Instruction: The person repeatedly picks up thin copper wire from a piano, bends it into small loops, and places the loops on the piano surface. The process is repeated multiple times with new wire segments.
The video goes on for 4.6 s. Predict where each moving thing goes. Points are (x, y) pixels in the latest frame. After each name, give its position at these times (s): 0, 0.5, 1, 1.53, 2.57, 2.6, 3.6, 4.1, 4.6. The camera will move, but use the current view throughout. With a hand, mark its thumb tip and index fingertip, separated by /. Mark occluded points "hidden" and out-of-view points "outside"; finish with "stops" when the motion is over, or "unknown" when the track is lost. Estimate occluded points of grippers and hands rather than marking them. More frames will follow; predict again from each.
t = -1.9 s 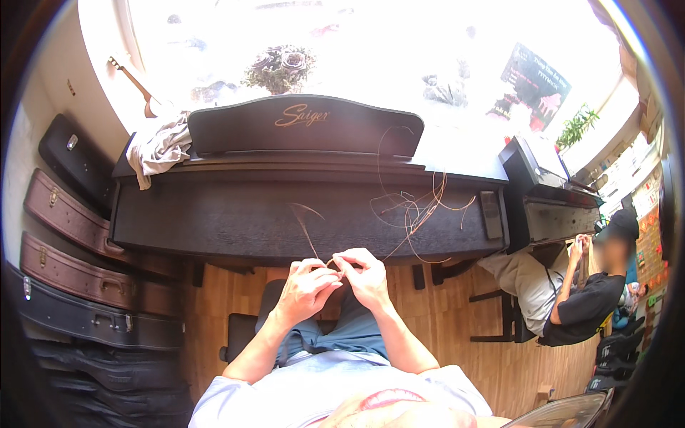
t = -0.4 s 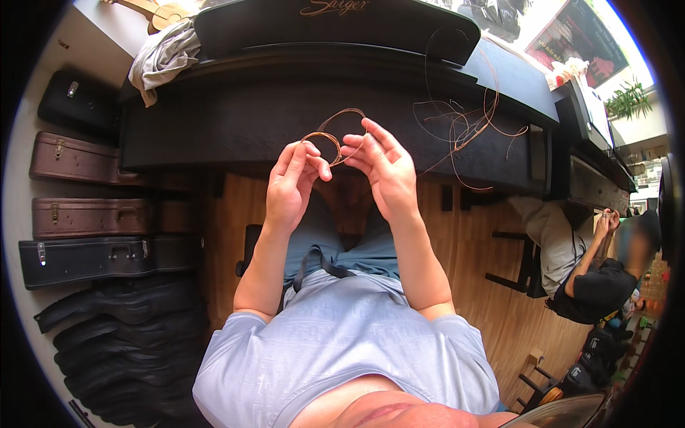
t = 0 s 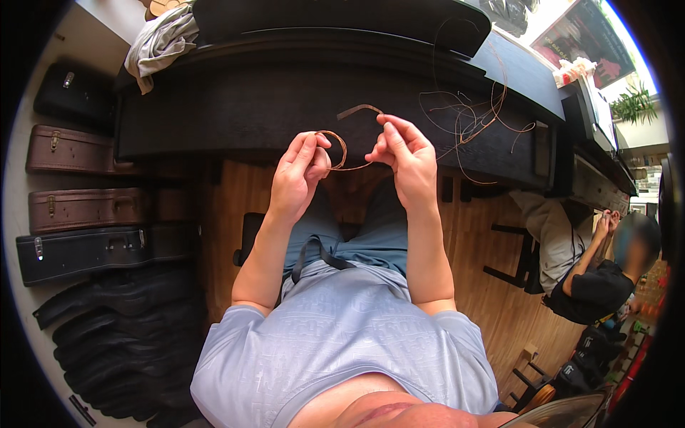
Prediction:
coiled copper wire: (330, 151) (337, 159) (347, 172) (351, 166) (362, 162) (363, 162) (359, 157) (372, 158) (367, 156)
left hand: (308, 137)/(327, 144) (313, 140)/(330, 154) (333, 151)/(343, 165) (329, 147)/(346, 147) (335, 153)/(340, 143) (337, 154)/(341, 143) (359, 170)/(355, 137) (352, 168)/(354, 158) (349, 163)/(350, 153)
right hand: (391, 126)/(378, 117) (377, 145)/(367, 138) (359, 167)/(350, 154) (363, 165)/(357, 154) (381, 156)/(372, 153) (381, 156)/(372, 152) (377, 159)/(377, 150) (390, 156)/(385, 150) (380, 157)/(376, 158)

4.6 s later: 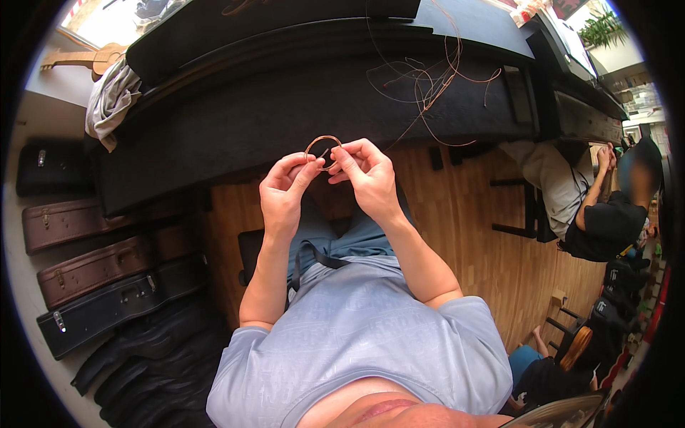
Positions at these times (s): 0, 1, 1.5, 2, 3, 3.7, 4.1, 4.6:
coiled copper wire: (324, 153) (327, 151) (325, 145) (323, 149) (162, 132) (160, 140) stops
tangled bunch of thin wires: (431, 86) (431, 86) (431, 86) (431, 86) (431, 86) (431, 86) (431, 86) (408, 79)
left hand: (308, 165)/(308, 154) (325, 174)/(321, 162) (312, 158)/(317, 150) (326, 160)/(323, 150) (159, 133)/(159, 129) (166, 137)/(148, 138) (185, 103)/(164, 102) (372, 16)/(352, 13)
right hand: (338, 151)/(335, 152) (345, 150)/(338, 148) (337, 153)/(332, 154) (336, 156)/(332, 153) (353, 164)/(352, 152) (359, 176)/(354, 169) (473, 58)/(472, 54) (428, 8)/(437, 6)

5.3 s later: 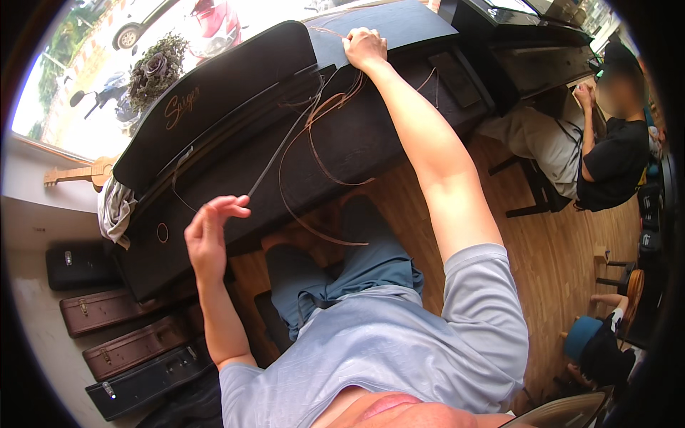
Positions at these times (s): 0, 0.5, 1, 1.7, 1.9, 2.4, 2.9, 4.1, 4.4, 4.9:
long copper wire strand: hidden hidden hidden hidden hidden hidden hidden hidden (349, 127) (319, 128)
tangled bunch of thin wires: (326, 105) (353, 120) (338, 121) (337, 129) (338, 127) (344, 126) (349, 127) (361, 121) (352, 120) (337, 116)
left hand: (205, 208)/(232, 199) (279, 275)/(270, 218) (317, 23)/(319, 19) (307, 35)/(312, 31) (312, 34)/(314, 28) (322, 29)/(320, 23) (346, 64)/(340, 53) (343, 115)/(344, 121) (327, 126)/(329, 106) (280, 136)/(281, 121)

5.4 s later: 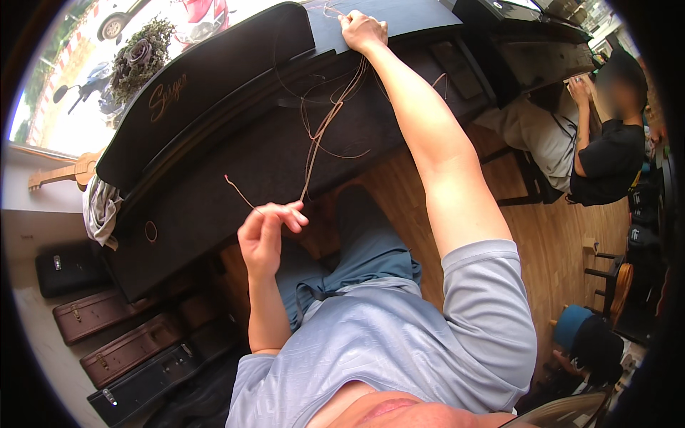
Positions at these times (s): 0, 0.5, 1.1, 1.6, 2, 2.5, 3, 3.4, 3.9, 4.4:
long copper wire strand: (312, 155) (302, 174) (301, 180) (318, 184) (327, 192) (319, 202) hidden hidden hidden hidden
tangled bunch of thin wires: (335, 107) (336, 108) (326, 108) (341, 107) (341, 109) (336, 113) (353, 113) (359, 116) (362, 107) (370, 102)
left hand: (269, 214)/(287, 212) (242, 237)/(254, 219) (234, 238)/(246, 230) (303, 247)/(298, 241) (323, 267)/(319, 264) (315, 277)/(311, 274) (295, 246)/(296, 243) (298, 238)/(298, 234) (351, 194)/(351, 178) (353, 49)/(352, 49)
right hand: (340, 18)/(347, 20) (332, 22)/(337, 25) (336, 19)/(341, 22) (342, 20)/(347, 20) (335, 13)/(344, 16) (332, 12)/(343, 21) (331, 14)/(338, 17) (328, 17)/(336, 22) (324, 24)/(337, 31) (331, 21)/(339, 31)

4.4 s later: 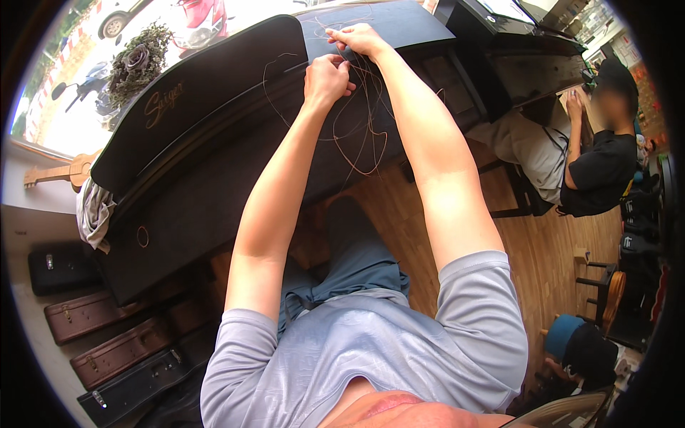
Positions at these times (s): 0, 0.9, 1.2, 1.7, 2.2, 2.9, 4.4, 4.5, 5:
long copper wire strand: hidden hidden hidden hidden hidden hidden (370, 200) (370, 210) (337, 205)
tangled bunch of thin wires: (361, 116) (361, 113) (360, 112) (360, 110) (358, 114) (354, 115) (360, 130) (368, 126) (353, 130)
left hand: (345, 63)/(345, 62) (338, 41)/(337, 45) (335, 41)/(333, 45) (335, 39)/(336, 45) (330, 42)/(333, 48) (335, 45)/(334, 48) (366, 223)/(364, 239) (363, 234)/(362, 252) (329, 233)/(337, 251)

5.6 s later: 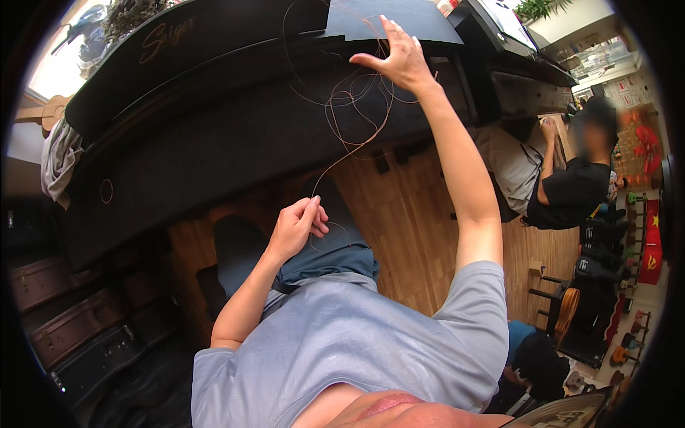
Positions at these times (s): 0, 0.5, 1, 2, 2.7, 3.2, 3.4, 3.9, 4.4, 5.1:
long copper wire strand: (330, 169) (307, 190) (296, 216) (294, 202) (295, 213) (304, 217) (301, 215) (299, 206) (296, 208) (302, 199)
left hand: (315, 199)/(319, 221) (286, 223)/(280, 248) (244, 237)/(236, 261) (233, 221)/(229, 250) (238, 231)/(231, 260) (238, 233)/(230, 260) (232, 232)/(222, 260) (224, 226)/(219, 253) unknown
right hand: (356, 59)/(386, 15) (363, 43)/(374, 24) (369, 37)/(371, 23) (390, 58)/(408, 31) (358, 158)/(352, 156) (357, 157)/(354, 152) (361, 157)/(354, 152) (366, 158)/(360, 149) (365, 159)/(362, 149) (372, 168)/(378, 153)

